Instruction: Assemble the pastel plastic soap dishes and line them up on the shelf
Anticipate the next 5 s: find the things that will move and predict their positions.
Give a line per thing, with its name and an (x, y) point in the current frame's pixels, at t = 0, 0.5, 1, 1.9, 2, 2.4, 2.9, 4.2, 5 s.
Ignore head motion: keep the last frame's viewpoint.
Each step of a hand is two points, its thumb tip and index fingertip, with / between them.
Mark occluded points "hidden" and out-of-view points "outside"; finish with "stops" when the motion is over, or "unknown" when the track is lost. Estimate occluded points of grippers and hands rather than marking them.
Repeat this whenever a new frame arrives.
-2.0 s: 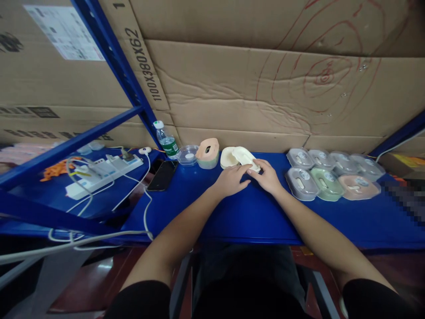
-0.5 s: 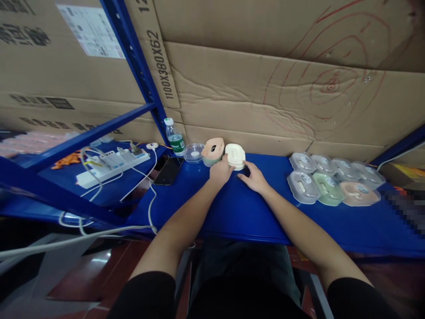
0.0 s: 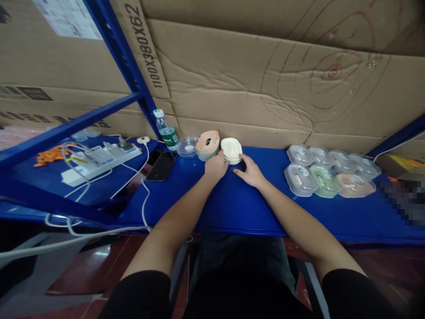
clear soap dish lid: (300, 178) (300, 178) (300, 178) (300, 178) (300, 178) (300, 178) (300, 178) (257, 159) (202, 114)
left hand: (228, 162)/(224, 153) (228, 162)/(225, 153) (230, 163)/(226, 150) (229, 162)/(224, 153) (230, 162)/(225, 154) (232, 165)/(222, 152) (238, 161)/(233, 151) (248, 169)/(244, 153) (209, 138)/(201, 137)
right hand: (234, 171)/(238, 155) (235, 172)/(237, 156) (234, 174)/(236, 155) (234, 173)/(236, 155) (235, 174)/(237, 154) (233, 176)/(236, 153) (271, 163)/(278, 155) (261, 166)/(265, 146) (275, 151)/(276, 147)

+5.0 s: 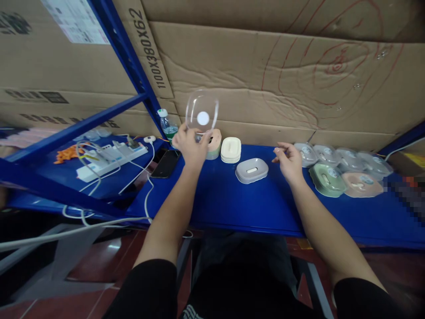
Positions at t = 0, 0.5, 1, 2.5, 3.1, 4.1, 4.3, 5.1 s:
clear soap dish lid: (202, 111) (193, 141) (189, 144) stops
lavender-gray slotted soap dish body: (252, 170) (252, 170) (252, 170) (196, 118) (206, 129) (209, 137) stops
cream soap dish tray: hidden hidden hidden (256, 160) (256, 169) (254, 173) (254, 167) (251, 145)
left hand: (209, 135)/(202, 134) (197, 140)/(188, 138) (220, 144)/(217, 142) (190, 124)/(200, 128) (188, 126)/(197, 132) (199, 136)/(200, 136) (197, 135)/(201, 138) (218, 147)/(208, 136)
right hand: (276, 148)/(277, 144) (268, 154)/(269, 149) (254, 182)/(255, 159) (262, 159)/(267, 146) (274, 151)/(272, 162) (266, 154)/(267, 165) (271, 151)/(269, 160) (254, 150)/(265, 146)

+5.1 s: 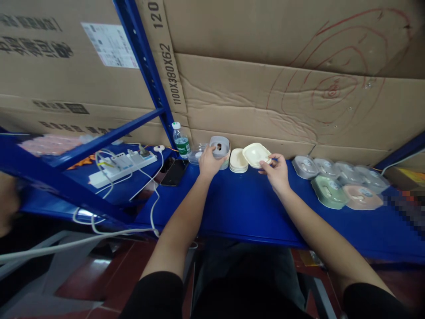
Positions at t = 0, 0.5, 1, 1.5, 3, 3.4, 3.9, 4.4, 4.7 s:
cream soap dish tray: (257, 156) (243, 158) (241, 155) stops
clear soap dish lid: (305, 166) (305, 166) (305, 166) (305, 166) (305, 166) (305, 166) (279, 172) (272, 172) (272, 175)
lavender-gray slotted soap dish body: (305, 169) (305, 169) (305, 169) (305, 169) (305, 169) (305, 169) (279, 176) (271, 177) (271, 179)
left hand: (225, 157)/(216, 147) (225, 157)/(212, 143) (225, 154)/(213, 144) (226, 160)/(214, 146) (243, 174)/(246, 167) (247, 176)/(248, 167) (251, 181)/(253, 173) (254, 182)/(255, 168) (258, 179)/(261, 165)
right hand: (260, 161)/(270, 157) (246, 169)/(248, 160) (245, 172)/(243, 163) (244, 173)/(244, 162) (250, 171)/(253, 157) (281, 155)/(286, 143) (274, 174)/(278, 165) (270, 182)/(270, 164) (272, 183)/(267, 172)

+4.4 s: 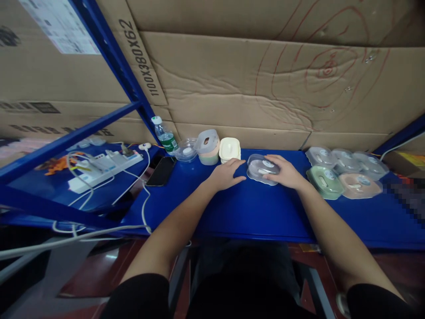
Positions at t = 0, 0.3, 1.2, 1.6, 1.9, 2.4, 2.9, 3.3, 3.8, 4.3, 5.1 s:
clear soap dish lid: (263, 167) (262, 170) (182, 144) (187, 148) stops
lavender-gray slotted soap dish body: (263, 171) (262, 175) (264, 172) (263, 172) (261, 171) (255, 172) (254, 174) (257, 170) (252, 172) (261, 168) (204, 139)
left hand: (245, 177)/(246, 162) (249, 174)/(251, 160) (176, 145)/(172, 140) (174, 144)/(168, 141) (180, 141)/(170, 136) (252, 177)/(246, 156) (250, 187)/(245, 153) (249, 191)/(246, 154) (236, 164)/(238, 161) (250, 183)/(247, 158) (212, 148)/(203, 149)
right hand: (263, 177)/(263, 157) (263, 179)/(258, 166) (271, 159)/(273, 152) (263, 172)/(264, 158) (260, 184)/(259, 164) (257, 184)/(255, 162) (255, 187)/(251, 165) (258, 181)/(255, 163) (263, 183)/(259, 160) (281, 155)/(270, 163) (254, 181)/(253, 172)

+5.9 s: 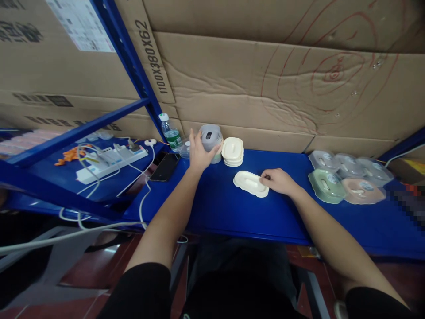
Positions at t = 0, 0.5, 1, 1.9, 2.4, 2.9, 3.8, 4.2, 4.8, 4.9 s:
cream soap dish tray: (251, 183) (259, 166) (267, 166) (236, 145) stops
clear soap dish lid: (327, 183) (327, 183) (327, 183) (327, 183) (327, 183) (284, 172) (271, 165) (257, 143) (180, 125) (181, 126)
green slotted soap dish body: (327, 188) (327, 188) (327, 188) (327, 188) (327, 188) (282, 176) (265, 180) stops
left hand: (220, 146)/(203, 131) (255, 180)/(255, 167) (253, 173)/(259, 157) (233, 158)/(235, 157) (235, 162)/(235, 155) (243, 167)/(243, 162) (258, 182)/(258, 165) (244, 165)/(237, 156) (185, 139)/(174, 129) (186, 139)/(174, 130)
right hand: (262, 180)/(262, 182) (267, 170)/(269, 174) (252, 180)/(250, 173) (257, 174)/(254, 168) (301, 165)/(311, 154) (277, 178)/(282, 158) (287, 156)/(283, 160) (291, 156)/(282, 151) (279, 159)/(279, 154) (279, 159)/(278, 154)

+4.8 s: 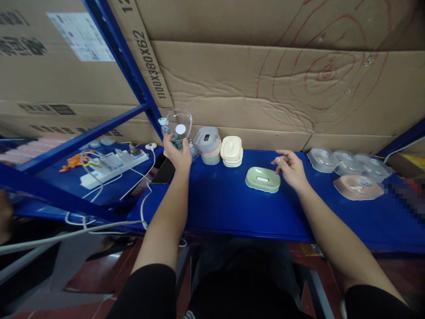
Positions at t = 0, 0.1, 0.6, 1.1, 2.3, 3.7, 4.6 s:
clear soap dish lid: (178, 128) (179, 129) (190, 147) (190, 147) (190, 147) (190, 147) hidden
green slotted soap dish body: (263, 179) (263, 179) (263, 179) (262, 178) (257, 175) (247, 140) (208, 134)
left hand: (183, 141)/(172, 133) (185, 142)/(173, 133) (170, 140)/(162, 136) (188, 144)/(171, 140) (253, 189)/(254, 166) (239, 161)/(233, 153) (208, 144)/(199, 135)
right hand: (275, 157)/(276, 153) (276, 157)/(276, 153) (275, 158)/(274, 155) (264, 190)/(261, 167) (258, 187)/(257, 164) (282, 154)/(276, 152) (262, 171)/(262, 164)

